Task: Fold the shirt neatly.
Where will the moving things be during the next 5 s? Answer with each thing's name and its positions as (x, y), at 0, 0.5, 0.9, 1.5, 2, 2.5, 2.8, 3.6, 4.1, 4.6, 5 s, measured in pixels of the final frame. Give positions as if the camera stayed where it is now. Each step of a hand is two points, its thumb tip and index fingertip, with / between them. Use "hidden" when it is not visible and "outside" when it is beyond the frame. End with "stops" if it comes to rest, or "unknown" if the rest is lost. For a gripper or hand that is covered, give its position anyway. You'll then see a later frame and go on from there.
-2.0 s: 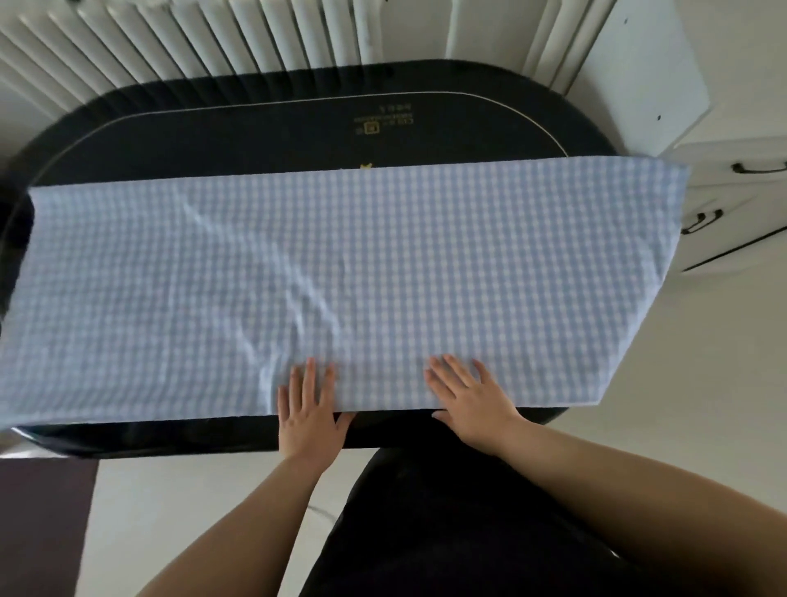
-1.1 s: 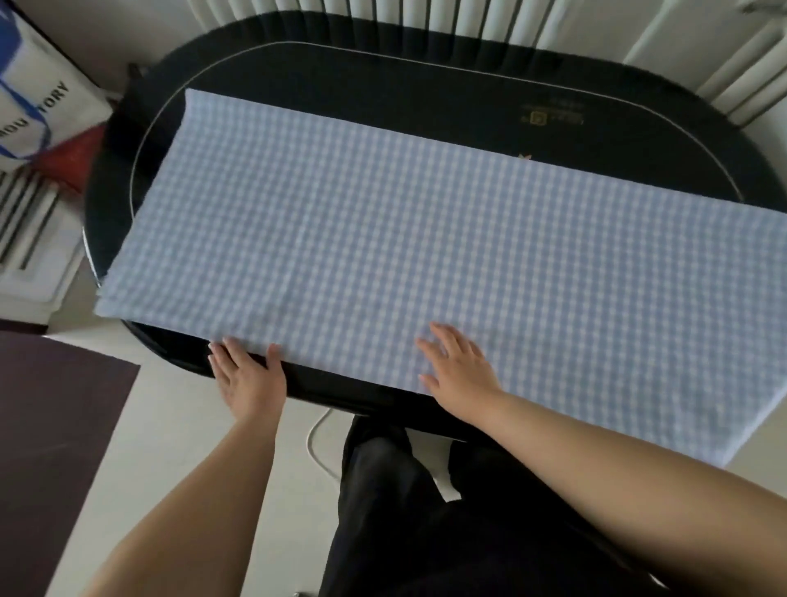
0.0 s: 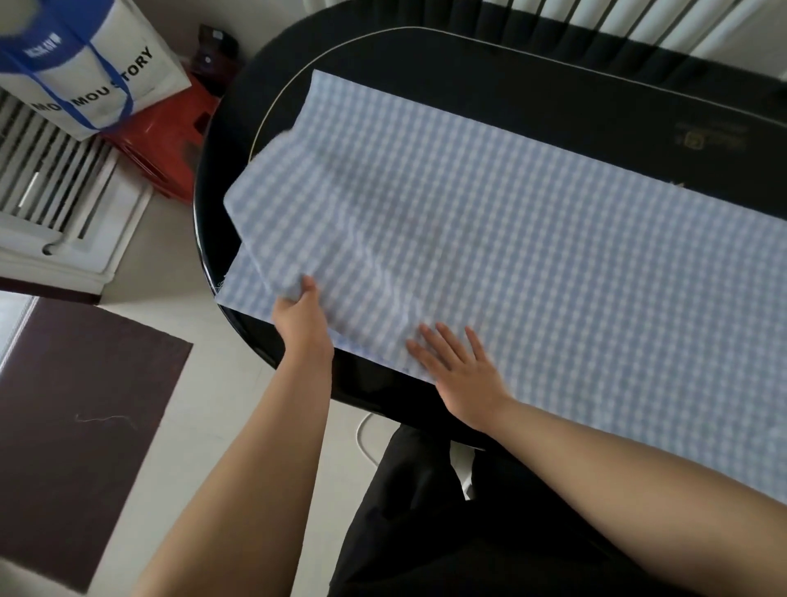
blue and white checked cloth (shirt): (541, 277) (537, 273) (539, 267) (564, 284) (686, 330) (709, 346) (699, 339) (654, 346) (645, 339) (676, 338) (676, 338)
left hand: (308, 280)/(311, 291) (285, 315)/(290, 308) (270, 276)/(258, 299) (322, 270)/(317, 273) (555, 378)/(560, 374) (494, 339)/(469, 304) (432, 300)/(418, 310) (577, 429)/(594, 388) (696, 484)/(724, 463) (705, 501)/(755, 492) (711, 513)/(741, 491)
right hand: (434, 385)/(415, 338) (427, 382)/(408, 349) (422, 376)/(405, 342) (410, 396)/(401, 351) (649, 348)/(601, 355) (618, 366)/(626, 390) (625, 356)/(624, 368) (662, 422)/(656, 417) outside outside outside

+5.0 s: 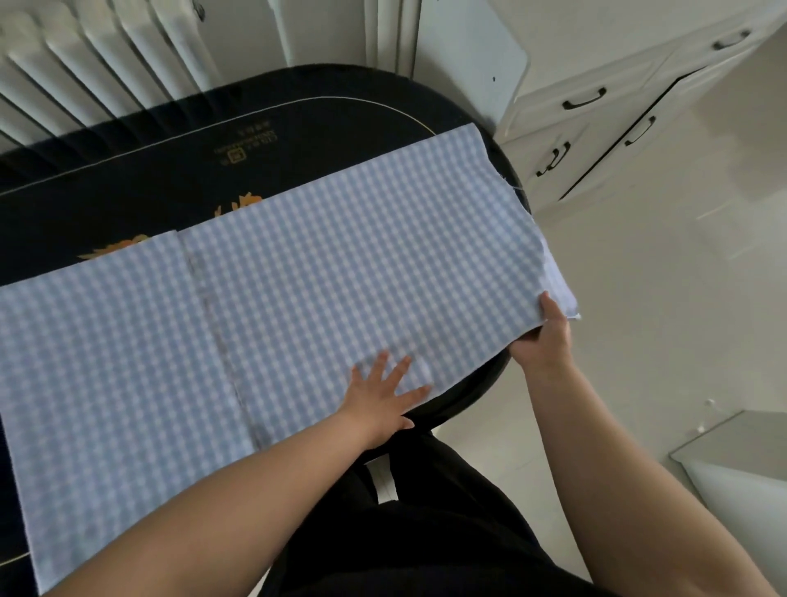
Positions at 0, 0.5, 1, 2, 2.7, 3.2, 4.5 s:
blue and white checked cloth (shirt): (283, 322) (222, 348) (208, 357) (202, 359) (201, 362) (201, 359) (303, 310)
left hand: (412, 419)/(427, 381) (225, 350)/(273, 353) (234, 369)/(226, 364) (257, 489)/(243, 442) (40, 540)/(41, 545) (66, 496)/(61, 442) (294, 385)/(268, 354)
right hand: (532, 288)/(523, 291) (330, 383)/(305, 354) (318, 422)/(279, 398) (260, 448)/(246, 415) (230, 472)/(228, 442) (240, 479)/(228, 450) (398, 320)/(416, 322)

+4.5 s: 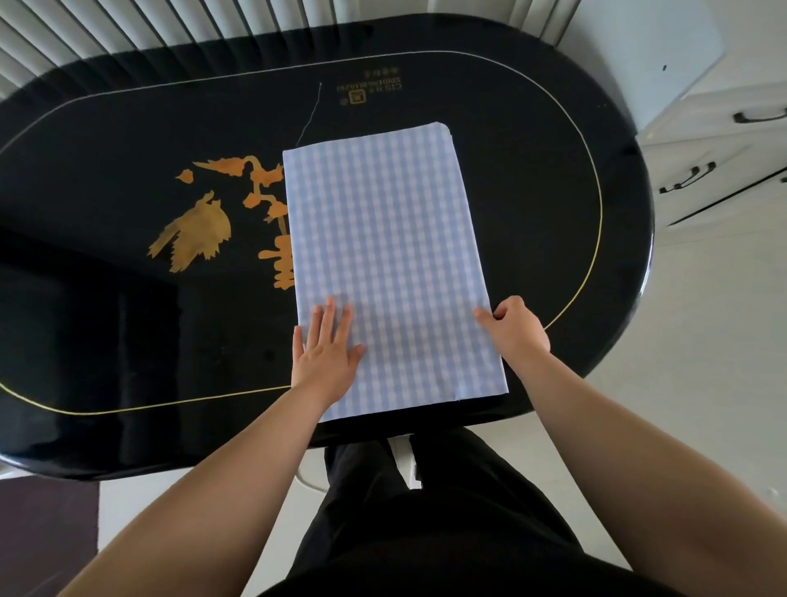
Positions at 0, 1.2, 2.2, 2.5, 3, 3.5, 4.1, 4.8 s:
blue and white checked cloth (shirt): (387, 271) (388, 261) (389, 263) (389, 262) (387, 254) (384, 276) stops
left hand: (360, 341)/(343, 304) (401, 352)/(402, 314) (308, 365)/(331, 331) (312, 368)/(332, 332) (306, 341)/(310, 334) (293, 324)/(306, 361) (373, 340)/(360, 295) (283, 335)/(310, 298)
right hand: (480, 308)/(497, 315) (481, 327)/(464, 330) (480, 358)/(464, 296) (481, 353)/(463, 297) (487, 303)/(485, 297) (487, 301)/(490, 322) (489, 311)/(498, 307) (482, 310)/(453, 286)

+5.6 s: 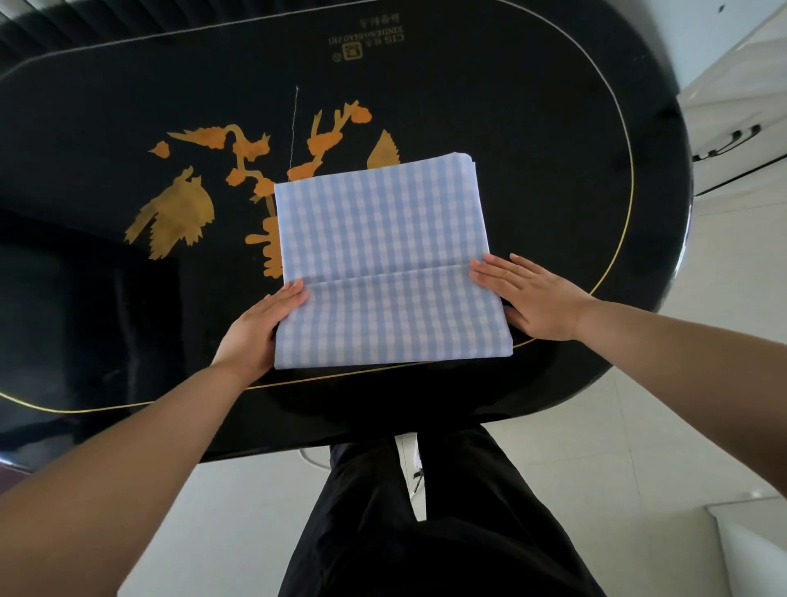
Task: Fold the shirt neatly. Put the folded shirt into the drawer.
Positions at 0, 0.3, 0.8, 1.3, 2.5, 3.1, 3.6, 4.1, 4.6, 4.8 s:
blue and white checked cloth (shirt): (386, 263) (386, 252) (397, 329) (396, 341) (397, 334) (467, 395) outside outside outside outside
left hand: (306, 333)/(309, 290) (292, 290)/(297, 294) (284, 328)/(283, 347) (359, 347)/(347, 298) (361, 317)/(355, 277) (480, 361)/(462, 293) outside outside outside outside
right hand: (494, 315)/(473, 268) (492, 318)/(474, 265) (498, 332)/(509, 330) (455, 336)/(478, 293) (463, 320)/(517, 319) (554, 373)/(550, 353) outside outside outside outside

